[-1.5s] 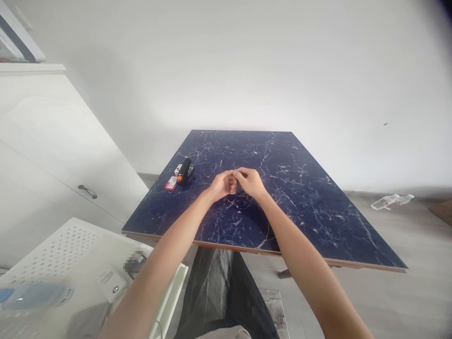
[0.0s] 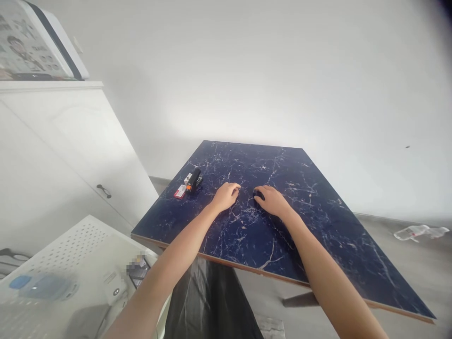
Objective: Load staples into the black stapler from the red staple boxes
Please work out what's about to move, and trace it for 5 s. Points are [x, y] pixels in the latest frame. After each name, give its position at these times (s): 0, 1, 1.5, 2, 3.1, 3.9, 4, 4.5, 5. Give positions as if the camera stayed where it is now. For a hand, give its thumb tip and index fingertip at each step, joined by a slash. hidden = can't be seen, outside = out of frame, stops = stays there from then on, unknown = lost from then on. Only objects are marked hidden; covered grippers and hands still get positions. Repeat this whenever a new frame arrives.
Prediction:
left hand: [238, 191]/[241, 188] [244, 191]/[251, 189] [251, 191]/[252, 179] [248, 183]/[247, 169] [238, 175]/[239, 179] [248, 181]/[242, 173] [247, 180]/[243, 171] stops
right hand: [257, 195]/[255, 189] [258, 198]/[256, 193] [252, 199]/[252, 180] [256, 183]/[261, 170] [251, 186]/[246, 184] [250, 183]/[248, 182] stops

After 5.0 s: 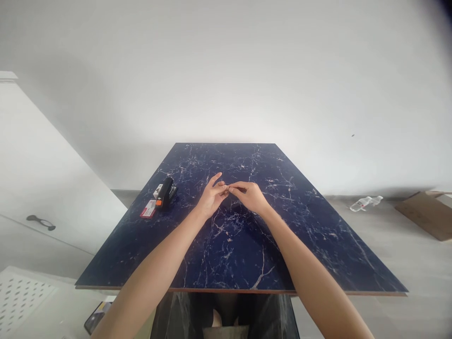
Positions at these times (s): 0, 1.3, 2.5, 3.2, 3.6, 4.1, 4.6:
red staple box: hidden hidden hidden hidden [141, 208] [148, 209] [151, 202]
left hand: [227, 187]/[221, 173] [227, 193]/[223, 174] [227, 193]/[224, 176] [228, 198]/[232, 189] [211, 206]/[218, 197] [153, 212]/[151, 203] [155, 211]/[157, 190]
right hand: [231, 189]/[227, 190] [230, 194]/[226, 189] [229, 195]/[227, 191] [234, 194]/[229, 194] [231, 197]/[226, 198] [227, 201]/[222, 202] [226, 203]/[221, 204]

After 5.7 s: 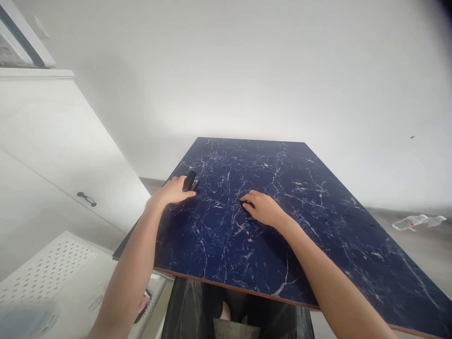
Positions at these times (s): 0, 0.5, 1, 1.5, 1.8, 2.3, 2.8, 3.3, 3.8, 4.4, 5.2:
black stapler with orange button: [189, 182] [189, 182] [189, 182] [193, 182] [192, 182] [189, 180] [187, 181] [187, 181] [183, 180] [195, 179] [206, 179]
small white printed box: hidden hidden hidden hidden hidden [184, 178] [184, 178] [185, 177] [184, 176] [194, 175] [205, 174]
silver strip of staples: hidden hidden hidden hidden hidden hidden hidden hidden [203, 188] [203, 188] [212, 191]
left hand: [196, 193]/[188, 181] [192, 190]/[188, 182] [187, 181]/[183, 171] [184, 184]/[184, 177] [185, 184]/[184, 177] [189, 188]/[184, 184] [189, 190]/[183, 187] [192, 193]/[186, 181] [191, 192]/[184, 178] [201, 191]/[197, 178] [208, 185]/[207, 174]
right hand: [245, 203]/[240, 201] [245, 203]/[241, 200] [245, 204]/[241, 201] [203, 184]/[198, 174] [202, 185]/[197, 174] [205, 176]/[197, 177] [207, 175]/[203, 173] [202, 183]/[196, 179] [213, 197]/[208, 189] [233, 198]/[226, 193] [242, 195]/[236, 191]

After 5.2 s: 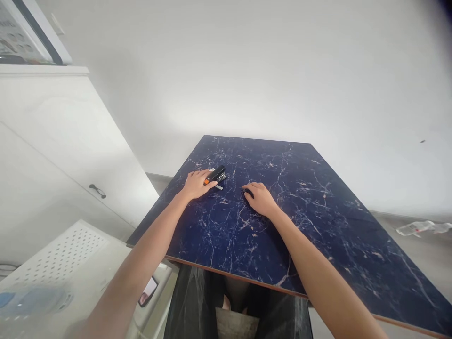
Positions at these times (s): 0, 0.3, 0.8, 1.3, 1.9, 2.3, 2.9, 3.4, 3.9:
black stapler with orange button: [215, 175] [229, 181] [238, 181] [260, 198] [260, 200] [256, 198] stops
small white printed box: [212, 170] [228, 174] [238, 174] [261, 189] [261, 190] [257, 188] stops
silver strip of staples: [219, 187] [229, 195] [242, 216] stops
left hand: [215, 181]/[213, 171] [226, 189]/[229, 177] [238, 185]/[237, 174] [248, 196]/[251, 184] [240, 207]/[239, 188] [243, 206]/[245, 190] [242, 196]/[240, 197] [242, 197]/[240, 198] [245, 203]/[247, 191]
right hand: [247, 192]/[241, 188] [248, 186]/[244, 182] [259, 179]/[254, 174] [272, 198]/[267, 189] [267, 207]/[263, 184] [259, 204]/[259, 188] [266, 206]/[269, 205] [289, 204]/[286, 203] [245, 218]/[240, 220]

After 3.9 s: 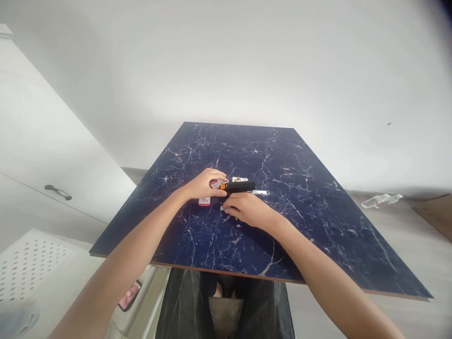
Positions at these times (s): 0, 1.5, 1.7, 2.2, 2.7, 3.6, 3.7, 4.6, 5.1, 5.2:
red staple box: [218, 183] [218, 183] [218, 183] [218, 183] [220, 181] [224, 178] [225, 179] [229, 190] [228, 196] [228, 197]
red staple box: [205, 201] [205, 201] [205, 201] [205, 201] [205, 201] [212, 181] [215, 184] [224, 183] [228, 192] [228, 193]
silver strip of staples: [223, 208] hidden [260, 192] hidden hidden hidden hidden hidden hidden hidden
left hand: [227, 195]/[229, 182] [227, 197]/[225, 190] [227, 197]/[225, 190] [228, 198]/[226, 189] [229, 197]/[226, 190] [212, 190]/[222, 174] [215, 192]/[225, 176] [225, 193]/[229, 178] [232, 210]/[239, 183] [232, 211]/[237, 178]
right hand: [227, 211]/[223, 213] [255, 202]/[254, 195] [268, 196]/[271, 191] [263, 194]/[264, 188] [253, 197]/[255, 190] [239, 193]/[249, 188] [240, 193]/[248, 189] [240, 194]/[247, 191] [250, 168]/[253, 172] [241, 167]/[245, 168]

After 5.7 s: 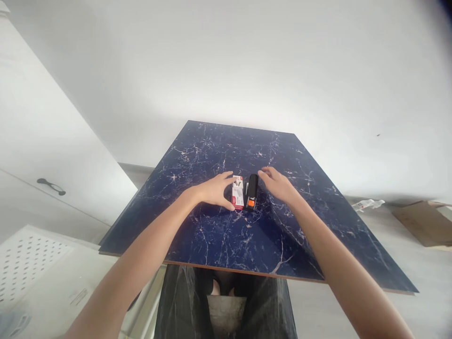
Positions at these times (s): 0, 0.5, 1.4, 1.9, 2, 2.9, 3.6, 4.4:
black stapler with orange button: [252, 191] [253, 187] [338, 176] [343, 184] [343, 184] [343, 184] [343, 184] [304, 176]
red staple box: [239, 203] [242, 203] [299, 197] [327, 194] [327, 194] [327, 194] [310, 192] [291, 191]
red staple box: [238, 197] [242, 197] [324, 180] [326, 189] [326, 189] [326, 189] [309, 187] [291, 186]
small white printed box: [238, 183] [241, 185] [323, 174] [318, 177] [318, 177] [318, 177] [318, 177] [290, 175]
left hand: [235, 208]/[240, 176] [240, 212]/[243, 180] [327, 198]/[324, 170] [257, 188]/[260, 188] [248, 192]/[252, 192] [244, 193]/[250, 196] [244, 198]/[249, 193] [241, 186]/[244, 180]
right hand: [257, 171]/[257, 170] [250, 190]/[250, 182] [322, 186]/[345, 173] [264, 193]/[262, 171] [244, 202]/[235, 178] [238, 201]/[228, 181] [305, 168]/[315, 155] [300, 180]/[304, 178]

